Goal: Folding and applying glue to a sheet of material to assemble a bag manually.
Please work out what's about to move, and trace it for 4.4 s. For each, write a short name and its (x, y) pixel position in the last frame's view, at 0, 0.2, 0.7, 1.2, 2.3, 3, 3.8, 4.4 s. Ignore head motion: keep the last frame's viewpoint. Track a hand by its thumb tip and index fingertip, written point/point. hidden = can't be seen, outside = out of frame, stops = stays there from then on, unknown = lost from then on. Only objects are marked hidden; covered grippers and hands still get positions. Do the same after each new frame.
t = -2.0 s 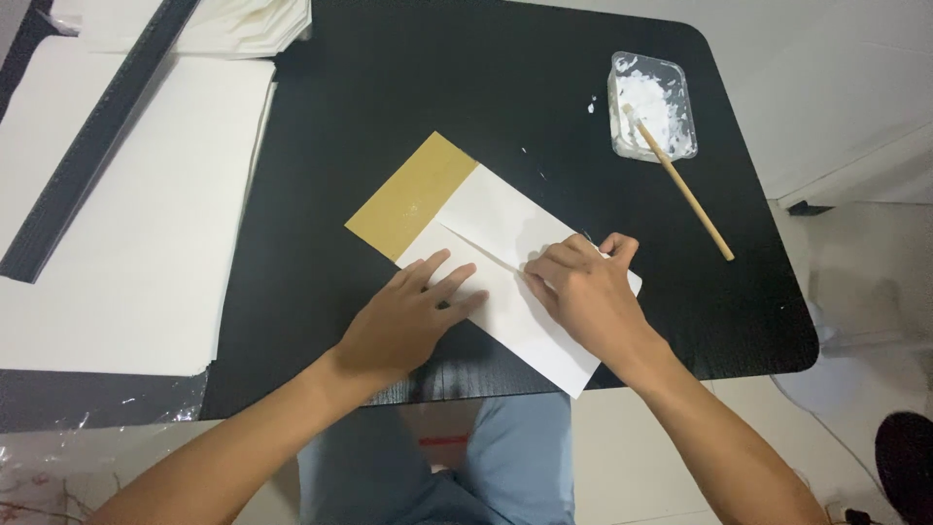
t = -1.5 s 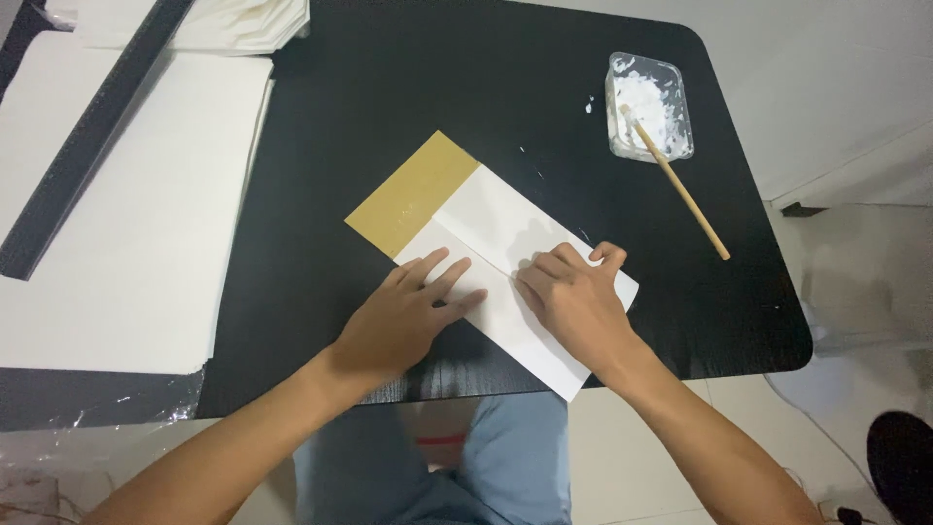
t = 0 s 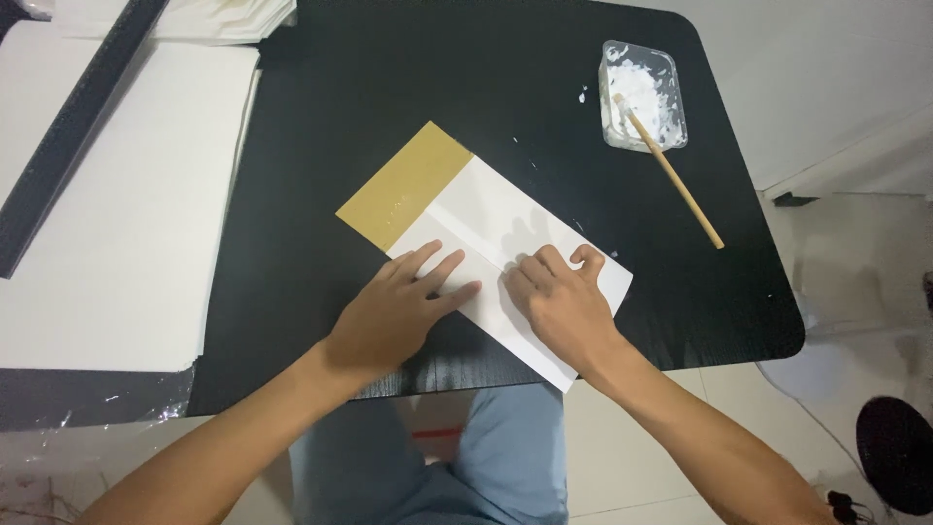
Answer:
white paper bag folded around a mustard-yellow card: (487, 254) (487, 255) (486, 255) (462, 243) (439, 245) (439, 248) (440, 232) (442, 232)
left hand: (437, 306)/(475, 293) (437, 308)/(474, 291) (430, 308)/(471, 291) (393, 272)/(425, 273) (363, 238)/(392, 252) (369, 233)/(396, 252) (362, 226)/(395, 242) (362, 225)/(398, 242)
right hand: (519, 289)/(517, 289) (512, 293)/(512, 295) (482, 224)/(460, 215) (502, 211)/(476, 206) (420, 301)/(420, 198) (426, 290)/(424, 220) (431, 271)/(435, 180) (457, 390)/(453, 292)

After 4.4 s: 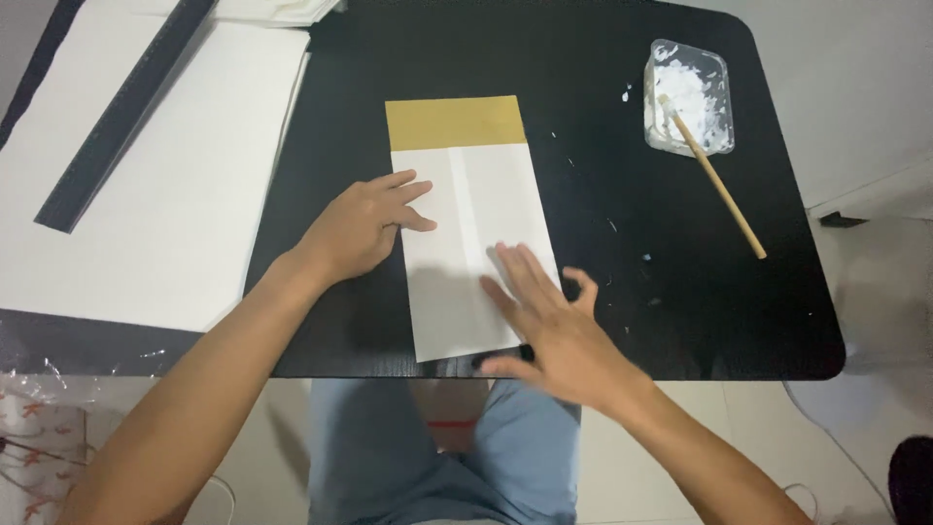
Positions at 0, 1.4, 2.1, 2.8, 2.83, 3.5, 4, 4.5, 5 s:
white paper bag folded around a mustard-yellow card: (474, 223) (465, 206) (465, 207) (470, 200) (469, 200) (475, 209) (468, 206) stops
wooden glue brush: (711, 176) (711, 176) (711, 176) (711, 176) (711, 176) (795, 145) (840, 181) (797, 330) (806, 339)
left hand: (395, 211)/(428, 229) (423, 325)/(459, 336) (468, 328)/(471, 320) (397, 276)/(451, 267) (400, 279)/(455, 268) (531, 285)/(547, 265) (553, 276)/(562, 260) (559, 282)/(567, 268) (573, 284)/(572, 271)
right hand: (477, 380)/(480, 282) (439, 174)/(438, 137) (438, 176)/(438, 138) (813, 150)/(811, 104) (787, 177)/(798, 119) (788, 133)/(766, 132) (876, 184)/(844, 176) (847, 350)/(832, 336) (856, 363)/(840, 351)

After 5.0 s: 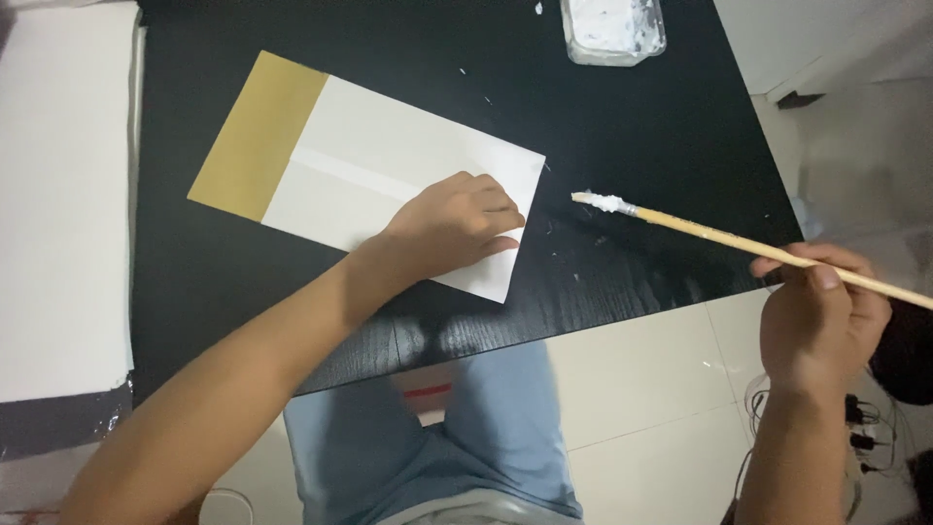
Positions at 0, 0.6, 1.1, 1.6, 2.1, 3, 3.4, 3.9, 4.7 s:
wooden glue brush: (761, 249) (770, 251) (775, 253) (744, 297) (712, 291) (714, 283) (715, 280) (722, 280) (728, 73)
left hand: (513, 239)/(508, 226) (515, 226)/(491, 234) (512, 222)/(503, 233) (514, 224)/(510, 241) (514, 220)/(511, 237) (514, 217)/(510, 236) (515, 219)/(513, 235) (517, 218)/(513, 234) (481, 218)/(512, 229)
right hand: (813, 267)/(797, 255) (826, 270)/(805, 257) (835, 272)/(814, 257) (754, 302)/(741, 291) (717, 292)/(694, 278) (717, 282)/(699, 271) (714, 279)/(695, 263) (723, 279)/(705, 265) (729, 77)/(713, 59)

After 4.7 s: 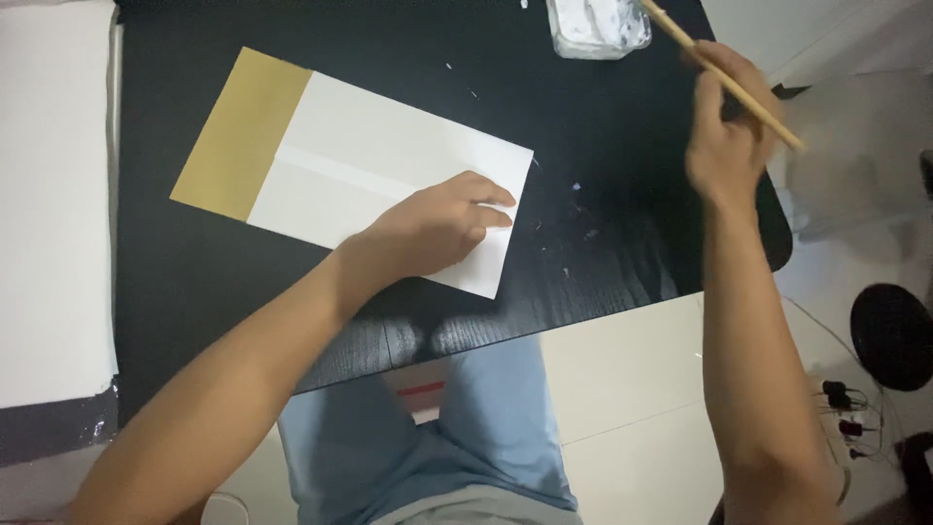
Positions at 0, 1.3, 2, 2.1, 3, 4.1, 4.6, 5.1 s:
white paper bag folded around a mustard-yellow card: (359, 171) (361, 171) (361, 182) (364, 187) (373, 209) (382, 235) (356, 210) (349, 190)
wooden glue brush: (710, 64) (640, 74) (632, 81) stops
left hand: (469, 215)/(500, 225) (462, 217)/(504, 239) (439, 247)/(500, 249) (416, 232)/(467, 231) (411, 259)/(436, 232) (420, 293)/(444, 265) (401, 257)/(406, 226) (414, 262)/(421, 230)
right hand: (711, 69)/(695, 51) (631, 89)/(633, 48) (665, 158)/(695, 67) (700, 155)/(739, 92) (458, 365)/(455, 345) (447, 375)/(460, 373) (456, 357)/(461, 330) (451, 323)/(448, 299)

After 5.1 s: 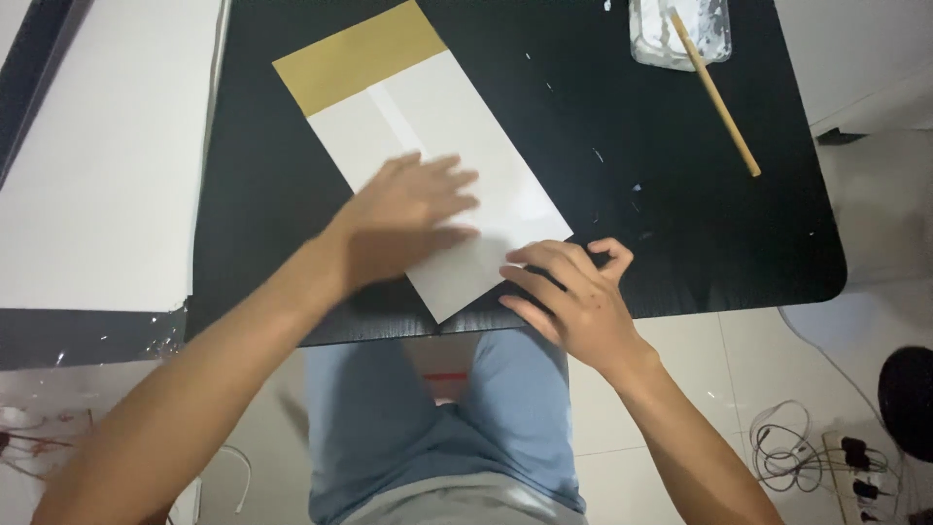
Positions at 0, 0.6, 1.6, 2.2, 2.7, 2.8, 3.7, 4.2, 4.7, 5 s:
white paper bag folded around a mustard-yellow card: (423, 155) (421, 158) (426, 162) (428, 163) (425, 162) (426, 163) (425, 166) (425, 169) (429, 175) (430, 176)
left hand: (470, 235)/(479, 207) (469, 337)/(487, 263) (471, 334)/(491, 271) (470, 345)/(485, 280) (471, 349)/(488, 280) (470, 346)/(491, 279) (468, 344)/(485, 279) (467, 343)/(487, 279) (464, 343)/(491, 281) (455, 337)/(494, 277)
right hand: (502, 296)/(502, 273) (495, 319)/(498, 284) (484, 328)/(487, 283) (497, 346)/(500, 309) (497, 351)/(509, 302) (491, 350)/(504, 297) (499, 352)/(502, 300) (506, 356)/(509, 297) (533, 340)/(537, 308) (497, 349)/(501, 312)

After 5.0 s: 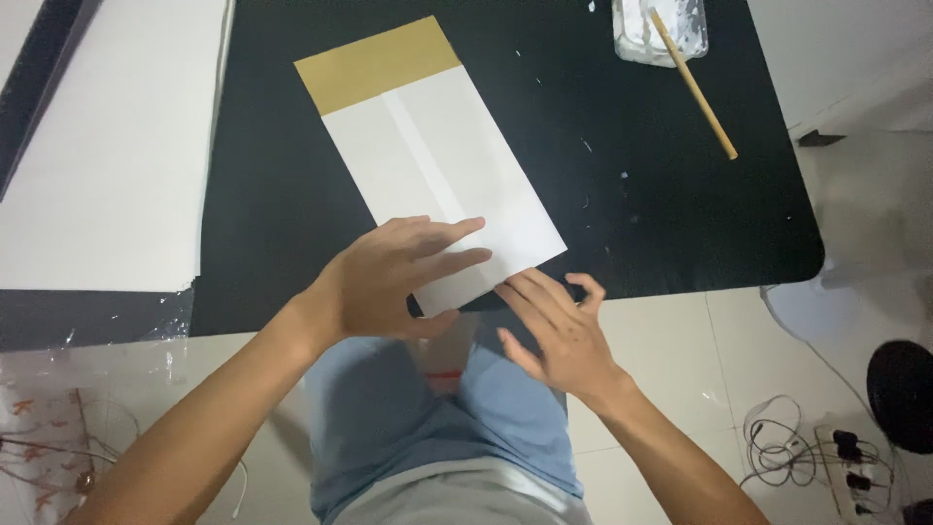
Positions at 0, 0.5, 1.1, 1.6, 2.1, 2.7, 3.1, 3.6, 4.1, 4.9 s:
white paper bag folded around a mustard-yellow card: (429, 162) (427, 155) (423, 145) (416, 140) (415, 142) (418, 139) (416, 133) stops
left hand: (454, 316)/(491, 255) (434, 151)/(445, 146) (421, 151)/(441, 154) (432, 239)/(428, 166) (417, 242)/(421, 176) (405, 213)/(413, 170) (419, 193)/(425, 168) (422, 191)/(418, 181) (428, 196)/(416, 180) (444, 121)/(433, 135)
right hand: (495, 328)/(498, 293) (458, 324)/(487, 272) (423, 300)/(470, 202) (413, 267)/(473, 168) (524, 238)/(500, 226) (481, 176)/(467, 153) (472, 178)/(456, 158) (471, 175)/(460, 157) (460, 173)/(451, 148) (468, 177)/(452, 138)

